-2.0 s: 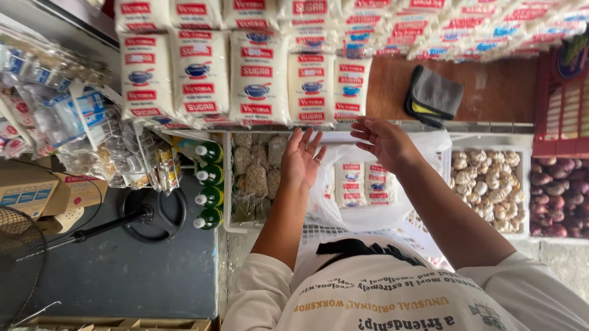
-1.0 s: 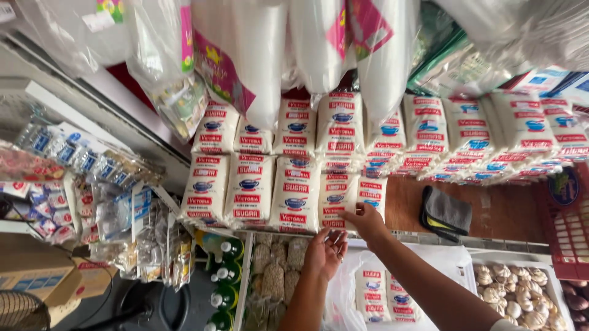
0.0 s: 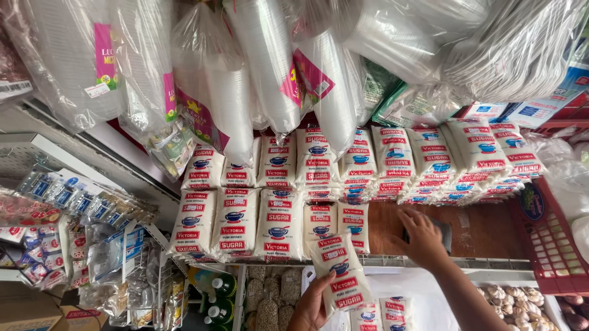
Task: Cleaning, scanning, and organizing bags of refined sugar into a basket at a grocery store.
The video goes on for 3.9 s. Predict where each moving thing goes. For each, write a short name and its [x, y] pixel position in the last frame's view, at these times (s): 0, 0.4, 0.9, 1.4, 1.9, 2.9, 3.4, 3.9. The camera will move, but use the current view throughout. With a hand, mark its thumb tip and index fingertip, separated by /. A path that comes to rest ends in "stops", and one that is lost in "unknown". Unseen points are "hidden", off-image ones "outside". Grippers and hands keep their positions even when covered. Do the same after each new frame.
gray and yellow cleaning cloth: [440, 234] [420, 230] [436, 225] [367, 272] [359, 320] [406, 301] [345, 298] [403, 238]
Victoria sugar bag: [340, 271] [344, 281] [355, 283] [382, 308] [358, 275] [375, 273] [387, 273] [352, 297]
left hand: [332, 273]/[340, 270] [328, 274]/[338, 269] [328, 269]/[348, 266] [341, 273]/[375, 274] [318, 268]/[359, 267] [364, 285]/[360, 256] [350, 290]/[379, 279] [325, 277]/[352, 267]
right hand: [388, 239]/[397, 214] [403, 244]/[416, 213] [440, 227]/[437, 220] [369, 293]/[362, 254] outside/[350, 321] [385, 321]/[400, 292] outside/[336, 283] [394, 241]/[394, 238]

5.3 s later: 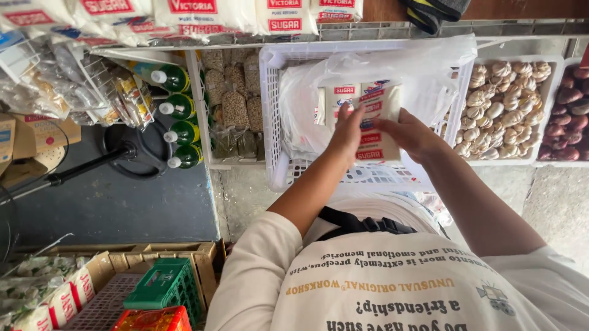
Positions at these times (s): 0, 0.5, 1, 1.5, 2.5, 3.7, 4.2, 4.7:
gray and yellow cleaning cloth: [435, 13] [435, 13] [435, 13] [435, 13] [435, 13] [435, 13] [435, 13] outside
Victoria sugar bag: [375, 124] [335, 120] [343, 107] [335, 103] stops
Victoria sugar bag: [285, 15] [285, 15] [285, 15] [285, 15] [285, 15] [291, 8] [323, 92] [320, 119]
left hand: [360, 103]/[349, 98] [322, 175]/[304, 157] [311, 158]/[309, 156] [326, 152]/[338, 132] [251, 38]/[271, 26] [269, 65]/[289, 55] [296, 84]/[321, 81] [294, 118]/[319, 105]
right hand: [376, 119]/[371, 113] [334, 110]/[334, 111] [306, 121]/[306, 109] [325, 131]/[324, 127] [319, 25]/[319, 27] [331, 24]/[319, 27] [361, 117]/[358, 98] [410, 8]/outside

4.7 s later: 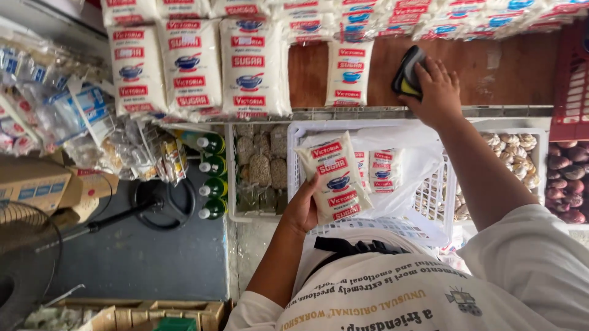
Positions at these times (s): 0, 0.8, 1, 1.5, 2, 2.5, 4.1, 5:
gray and yellow cleaning cloth: [411, 74] [335, 169] [322, 176] [313, 199] [367, 209] [392, 222] hidden [427, 94]
Victoria sugar bag: [335, 178] [349, 209] [354, 205] [321, 156] [325, 171] [358, 171] [325, 185] [377, 181]
left hand: [314, 176]/[333, 168] [317, 163]/[350, 158] [319, 169]/[351, 168] [286, 161]/[320, 154] [299, 167]/[327, 150] [329, 195]/[329, 144] [292, 178]/[315, 170] [368, 194]/[356, 169]
right hand: [400, 102]/[418, 64] [330, 201]/[314, 176] [324, 188]/[309, 169] [328, 214]/[305, 200] [386, 186]/[365, 174] [372, 203]/[394, 174] unknown

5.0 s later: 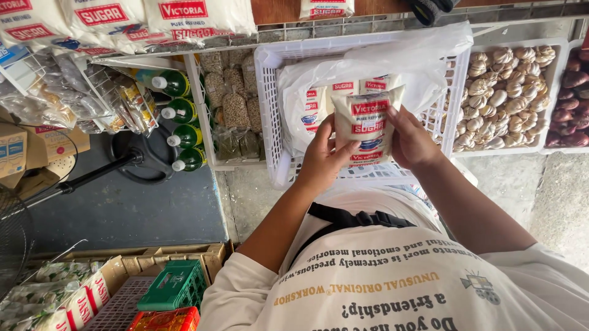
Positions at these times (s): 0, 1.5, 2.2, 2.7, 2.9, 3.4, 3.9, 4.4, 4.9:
gray and yellow cleaning cloth: [431, 9] [431, 9] [431, 9] [431, 9] [431, 9] [431, 9] [431, 9] outside outside
Victoria sugar bag: [367, 127] [349, 107] [362, 105] stops
Victoria sugar bag: [193, 15] [193, 15] [193, 15] outside outside [213, 65] [279, 89] [294, 87] [301, 84]
left hand: [357, 143]/[343, 113] [343, 129]/[330, 111] [227, 56]/[239, 47] [204, 19]/[227, 21] [206, 33]/[234, 34] [227, 84]/[252, 51] [268, 90]/[278, 59] [273, 92]/[295, 77] [275, 77]/[311, 70]
right hand: [390, 109]/[369, 103] [349, 111]/[369, 90] [317, 28]/[318, 22] outside outside [257, 23]/outside [385, 24]/outside outside outside

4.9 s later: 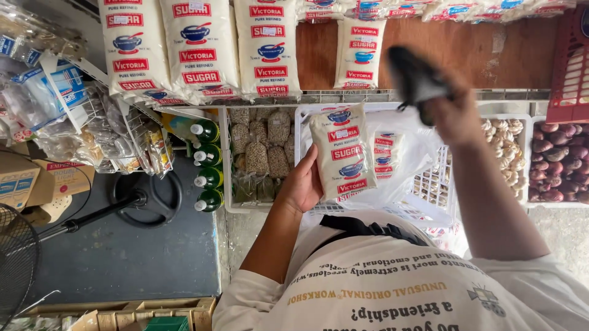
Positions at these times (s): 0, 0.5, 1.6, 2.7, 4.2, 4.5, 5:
gray and yellow cleaning cloth: [417, 81] [334, 146] [410, 150] [325, 226] hidden [441, 74] [441, 74]
Victoria sugar bag: [344, 154] [359, 188] [319, 162] [342, 155] [355, 159] [379, 154] [374, 171]
left hand: [312, 144]/[337, 140] [328, 154]/[349, 147] [309, 156]/[306, 132] [304, 149]/[338, 141] [305, 158]/[323, 147] [347, 155]/[348, 139] [362, 164]/[350, 159]
right hand: [424, 93]/[420, 74] [342, 159]/[326, 120] [410, 151]/[402, 140] [335, 235]/[315, 195] unknown

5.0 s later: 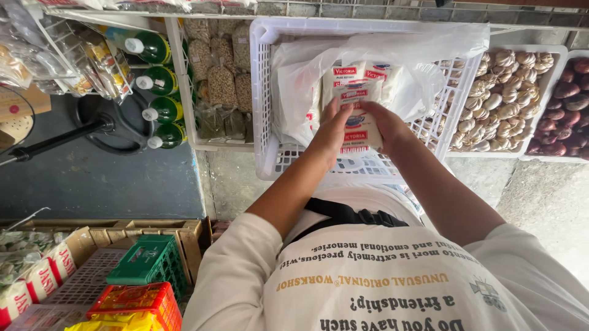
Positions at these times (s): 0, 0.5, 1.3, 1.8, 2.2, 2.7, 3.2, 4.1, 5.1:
Victoria sugar bag: [355, 118] [376, 103] [386, 97] [386, 97] [386, 97] [386, 97] hidden hidden hidden
Victoria sugar bag: outside outside outside outside outside outside outside outside [226, 54]
left hand: [348, 104]/[338, 97] [351, 98]/[353, 94] [339, 163]/[337, 160] [352, 156]/[338, 159] [342, 120]/[347, 103] [193, 43]/[213, 15] outside [228, 3]/outside [233, 37]/[277, 29]
right hand: [362, 101]/[353, 108] [377, 95]/[381, 92] [397, 89]/[394, 87] [430, 81]/[417, 68] [384, 100]/[368, 85] outside outside [297, 12]/outside outside

